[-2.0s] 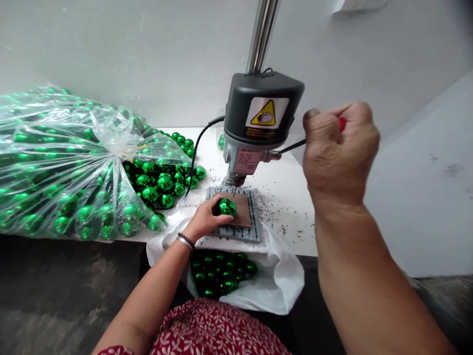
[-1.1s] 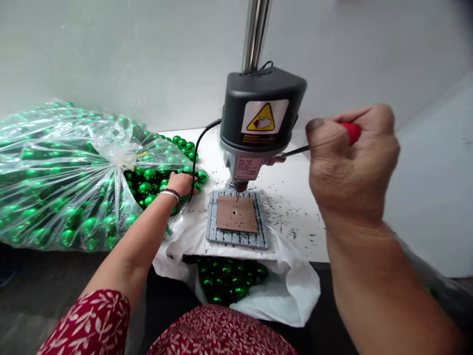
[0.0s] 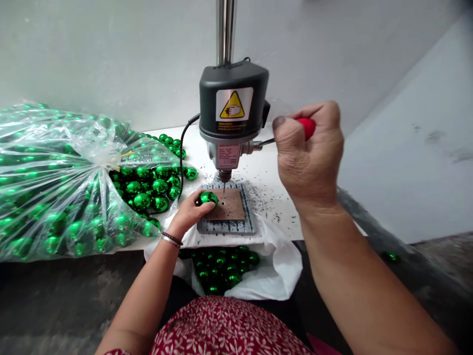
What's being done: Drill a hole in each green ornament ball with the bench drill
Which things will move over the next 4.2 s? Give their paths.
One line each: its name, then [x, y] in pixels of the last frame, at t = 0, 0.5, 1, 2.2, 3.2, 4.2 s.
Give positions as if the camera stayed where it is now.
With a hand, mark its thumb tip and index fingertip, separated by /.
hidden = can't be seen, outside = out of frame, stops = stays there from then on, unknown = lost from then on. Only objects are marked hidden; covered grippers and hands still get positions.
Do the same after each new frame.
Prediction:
drill feed lever with red knob: [305, 127] [305, 127] [305, 130] [301, 156] [285, 186] [310, 106]
green ornament ball: [208, 200] [216, 197] [222, 200] [224, 200] [225, 199] [211, 287]
left hand: [213, 203]/[212, 195] [220, 205]/[216, 190] [227, 209]/[225, 191] [229, 209]/[224, 189] [230, 209]/[226, 191] [201, 196]/[203, 191]
right hand: [275, 119]/[287, 125] [280, 118]/[288, 125] [278, 120]/[288, 126] [273, 143]/[282, 157] [270, 170]/[275, 177] [279, 102]/[286, 115]

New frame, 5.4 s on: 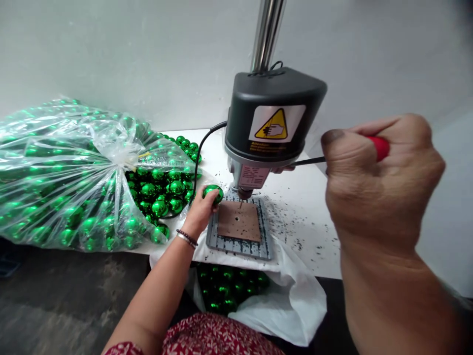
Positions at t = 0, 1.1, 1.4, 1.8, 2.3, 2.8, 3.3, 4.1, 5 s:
drill feed lever with red knob: [378, 148] [369, 150] [370, 152] [371, 156] [370, 154] [371, 156] [357, 186] [332, 216] [375, 124]
green ornament ball: [213, 194] [227, 210] [229, 209] [235, 212] [233, 208] [237, 213] [238, 213] [239, 214] [228, 264]
left hand: [216, 190]/[215, 187] [235, 216]/[229, 204] [236, 218]/[231, 200] [239, 221]/[236, 201] [239, 211]/[235, 203] [241, 222]/[238, 203] [242, 223]/[238, 203] [243, 223]/[238, 205] [229, 256]/[229, 231]
right hand: [329, 133]/[338, 146] [332, 133]/[338, 145] [329, 134]/[346, 149] [328, 139]/[352, 154] [321, 136]/[362, 154] [324, 138]/[359, 154] [325, 169]/[336, 176] [306, 198]/[313, 205] [329, 113]/[330, 130]

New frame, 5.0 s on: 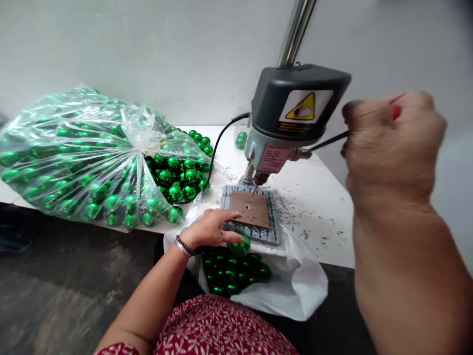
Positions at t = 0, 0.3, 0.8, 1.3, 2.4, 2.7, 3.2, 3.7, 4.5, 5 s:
drill feed lever with red knob: [395, 112] [394, 118] [395, 125] [387, 129] [385, 133] [385, 141] [377, 165] [359, 185] [390, 113] [394, 121]
green ornament ball: hidden hidden [202, 174] [236, 198] [249, 201] [250, 201] [251, 202] [250, 202] [237, 236] hidden
left hand: [241, 237]/[241, 216] [196, 182]/[190, 172] [208, 178]/[202, 166] [241, 204]/[235, 193] [255, 211]/[252, 193] [256, 212]/[252, 196] [256, 213]/[254, 198] [254, 213]/[252, 197] [241, 250]/[243, 229] [201, 176]/[198, 177]
right hand: [353, 103]/[352, 119] [349, 108]/[354, 122] [354, 108]/[361, 125] [351, 114]/[360, 128] [347, 117]/[366, 130] [347, 126]/[359, 139] [348, 150]/[351, 159] [333, 167]/[339, 174] [348, 105]/[354, 121] [348, 112]/[356, 123]

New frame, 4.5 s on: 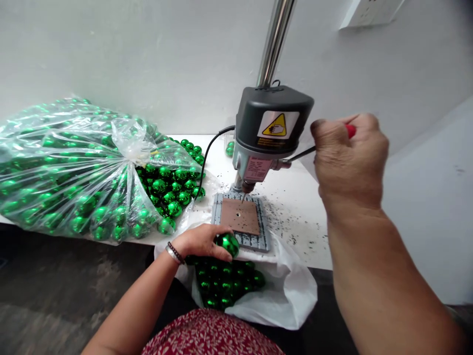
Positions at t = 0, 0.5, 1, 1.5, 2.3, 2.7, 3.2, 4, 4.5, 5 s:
drill feed lever with red knob: [350, 131] [353, 138] [350, 145] [347, 147] [344, 148] [346, 151] [345, 150] [344, 165] [335, 187] [321, 201]
green ornament ball: hidden hidden hidden [198, 180] [232, 204] [238, 209] [233, 204] [240, 209] stops
left hand: [231, 258]/[234, 237] [193, 185]/[190, 186] [212, 198]/[206, 193] [201, 183]/[196, 172] [238, 209]/[233, 199] [242, 219]/[240, 202] [238, 210]/[236, 198] [244, 220]/[241, 199] [245, 221]/[242, 203] [246, 221]/[243, 204]
right hand: [316, 122]/[322, 136] [317, 129]/[324, 138] [316, 132]/[325, 142] [316, 132]/[324, 142] [315, 135]/[327, 145] [317, 138]/[326, 147] [320, 136]/[329, 146] [315, 152]/[324, 157] [311, 173]/[317, 180] [302, 189]/[307, 194]

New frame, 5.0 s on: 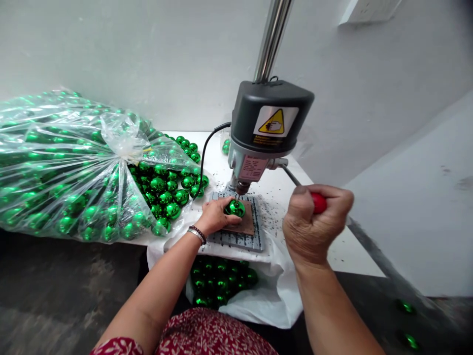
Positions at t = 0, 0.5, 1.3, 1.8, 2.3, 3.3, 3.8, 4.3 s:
drill feed lever with red knob: [317, 202] [347, 133] [347, 146] [345, 150] [344, 154] [343, 154] [342, 162] [342, 167]
green ornament ball: hidden hidden hidden [185, 173] [211, 205] [228, 206] [233, 208] [236, 210]
left hand: [241, 221]/[238, 203] [238, 226]/[234, 209] [201, 190]/[198, 185] [192, 175]/[188, 167] [209, 194]/[207, 193] [233, 214]/[227, 197] [237, 218]/[233, 199] [239, 220]/[235, 199]
right hand: [298, 190]/[303, 195] [313, 127]/[322, 137] [312, 134]/[321, 142] [313, 138]/[322, 147] [314, 140]/[321, 146] [309, 140]/[325, 150] [313, 148]/[321, 155] [313, 152]/[320, 159]

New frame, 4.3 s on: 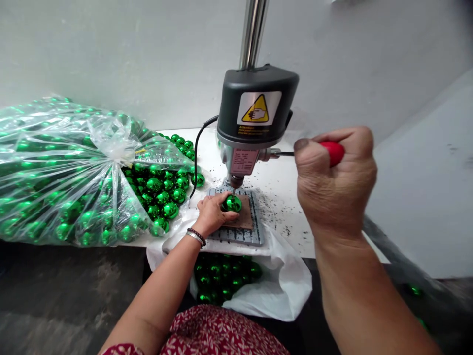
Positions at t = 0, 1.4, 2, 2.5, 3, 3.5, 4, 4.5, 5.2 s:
drill feed lever with red knob: [332, 153] [315, 184] [339, 125] [337, 133] [335, 137] [333, 141] [331, 142] [331, 143] [332, 154]
green ornament ball: [233, 205] [231, 206] [219, 293] hidden hidden hidden hidden hidden hidden
green ornament ball: hidden hidden hidden hidden [190, 172] [214, 201] [224, 200] [229, 203] [231, 205]
left hand: [237, 215]/[232, 195] [238, 215]/[232, 198] [212, 214]/[212, 202] [204, 182]/[197, 184] [196, 171]/[192, 167] [217, 197]/[215, 193] [230, 203]/[223, 192] [234, 212]/[227, 195] [235, 215]/[229, 198]
right hand: [300, 139]/[310, 146] [294, 165]/[300, 170] [303, 119]/[310, 125] [297, 124]/[309, 130] [302, 125]/[311, 132] [303, 129]/[310, 137] [297, 132]/[313, 139] [300, 133]/[311, 140] [303, 142]/[309, 147]

